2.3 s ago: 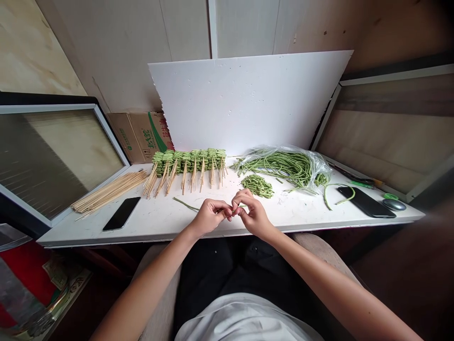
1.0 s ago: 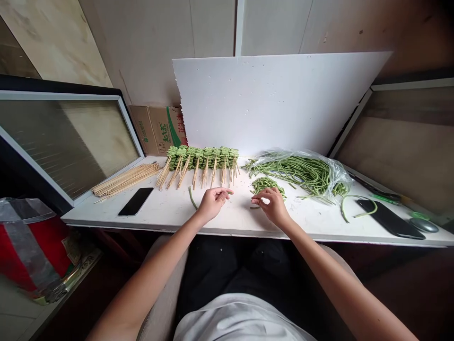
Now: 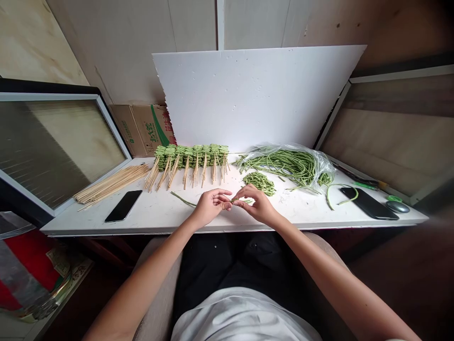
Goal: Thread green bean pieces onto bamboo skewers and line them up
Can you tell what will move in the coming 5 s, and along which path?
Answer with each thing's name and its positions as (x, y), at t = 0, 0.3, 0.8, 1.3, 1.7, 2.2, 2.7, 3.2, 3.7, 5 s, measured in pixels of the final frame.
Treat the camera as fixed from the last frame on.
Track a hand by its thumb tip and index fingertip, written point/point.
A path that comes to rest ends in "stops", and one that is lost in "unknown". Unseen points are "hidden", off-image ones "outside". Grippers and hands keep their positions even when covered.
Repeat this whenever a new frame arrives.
left hand: (235, 204)/(232, 194) (230, 201)/(230, 200) (232, 200)/(235, 200) (230, 205)/(234, 209) (225, 199)/(224, 199) (228, 199)/(226, 191) (229, 202)/(228, 197) (227, 203)/(232, 208) (224, 197)/(226, 199) (227, 200)/(229, 197)
right hand: (233, 203)/(233, 201) (235, 201)/(235, 197) (233, 201)/(235, 201) (232, 205)/(233, 209) (235, 202)/(236, 200) (236, 201)/(237, 198) (236, 193)/(237, 197) (234, 200)/(232, 204) (236, 199)/(237, 198) (247, 192)/(241, 191)

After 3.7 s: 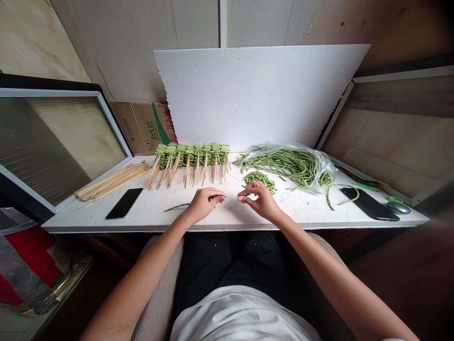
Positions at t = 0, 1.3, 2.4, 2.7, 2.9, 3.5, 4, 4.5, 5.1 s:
long green bean: (190, 204) (197, 208) (205, 206) (205, 204) (203, 200) (194, 195) (197, 201) stops
left hand: (225, 197)/(227, 198) (228, 199)/(229, 196) (227, 201)/(233, 207) (225, 200)/(232, 206) (223, 199)/(232, 204) (216, 193)/(221, 195) (224, 198)/(225, 199) (223, 199)/(228, 200) (220, 197)/(226, 199)
right hand: (236, 198)/(238, 198) (248, 191)/(241, 190) (234, 201)/(234, 205) (232, 202)/(234, 205) (233, 199)/(234, 204) (234, 202)/(234, 203) (245, 195)/(243, 196) (247, 193)/(240, 184) (241, 192)/(242, 194)

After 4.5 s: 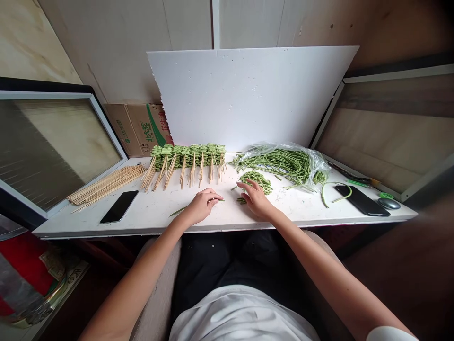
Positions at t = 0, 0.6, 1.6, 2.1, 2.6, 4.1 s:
long green bean: (195, 204) (193, 203) (209, 196) (217, 198) (217, 199) (207, 198)
right hand: (244, 193)/(237, 184) (237, 192)/(239, 194) (227, 195)/(226, 194) (228, 200)/(229, 197) (228, 199)/(230, 199) (239, 192)/(240, 196)

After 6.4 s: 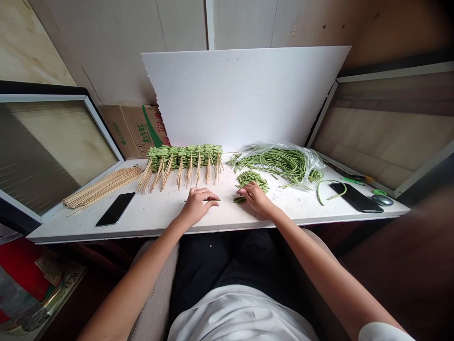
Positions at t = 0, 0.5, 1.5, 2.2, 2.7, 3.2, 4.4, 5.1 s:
long green bean: (206, 200) (215, 201) (217, 204) (206, 199) (207, 200) (217, 200) (219, 203) (204, 189)
left hand: (218, 202)/(219, 201) (224, 204)/(224, 197) (221, 199)/(222, 205) (217, 197)/(219, 200) (218, 200)/(219, 201) (221, 202)/(225, 194) (217, 200)/(222, 208) (210, 186)/(207, 188)
right hand: (239, 190)/(239, 197) (223, 201)/(224, 202) (224, 200)/(225, 204) (231, 194)/(231, 195) (237, 195)/(236, 197) (224, 204)/(225, 201) (225, 202)/(225, 207) (236, 194)/(239, 195)

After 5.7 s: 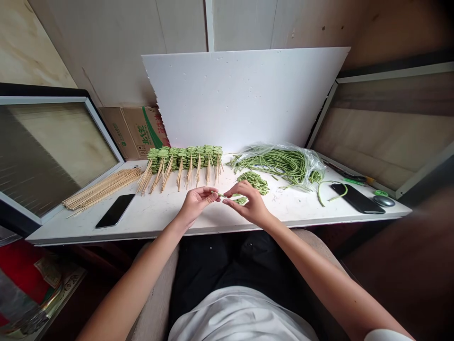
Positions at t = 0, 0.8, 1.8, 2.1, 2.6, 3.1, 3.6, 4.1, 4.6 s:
long green bean: (221, 195) (222, 195) (218, 193) (223, 195) (224, 197) (222, 200) (212, 190) (212, 190) (221, 194)
left hand: (220, 194)/(218, 192) (221, 194)/(220, 199) (217, 191)/(216, 195) (222, 194)/(221, 198) (223, 198)/(222, 201) (220, 197)/(220, 203) (213, 190)/(212, 194) (216, 189)/(217, 194) (224, 194)/(224, 195)
right hand: (224, 202)/(225, 197) (227, 198)/(228, 196) (238, 187)/(239, 191) (232, 195)/(230, 195) (227, 198)/(228, 201) (224, 200)/(225, 206) (244, 182)/(245, 185) (244, 182)/(244, 186) (224, 200)/(223, 198)

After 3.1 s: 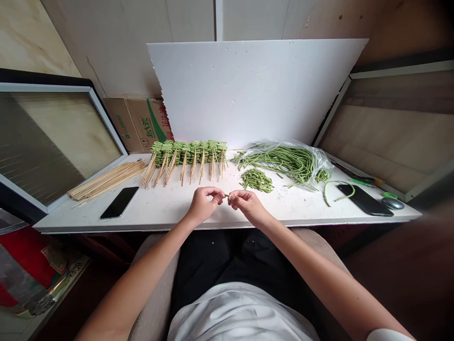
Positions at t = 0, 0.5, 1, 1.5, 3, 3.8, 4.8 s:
long green bean: (226, 196) (217, 186) (216, 185) (226, 190) (242, 185) (259, 164) (264, 165)
bamboo skewer: hidden hidden hidden hidden (93, 183) (233, 176) (241, 177)
left hand: (225, 194)/(225, 199) (217, 185)/(216, 189) (221, 185)/(221, 190) (229, 190)/(228, 191) (84, 201)/(84, 204) (214, 184)/(214, 187) (231, 189)/(230, 190)
right hand: (229, 196)/(230, 203) (249, 179)/(249, 182) (249, 179)/(249, 183) (229, 196)/(227, 194) (240, 187)/(242, 186) (262, 166)/(256, 166) (265, 167)/(259, 167)

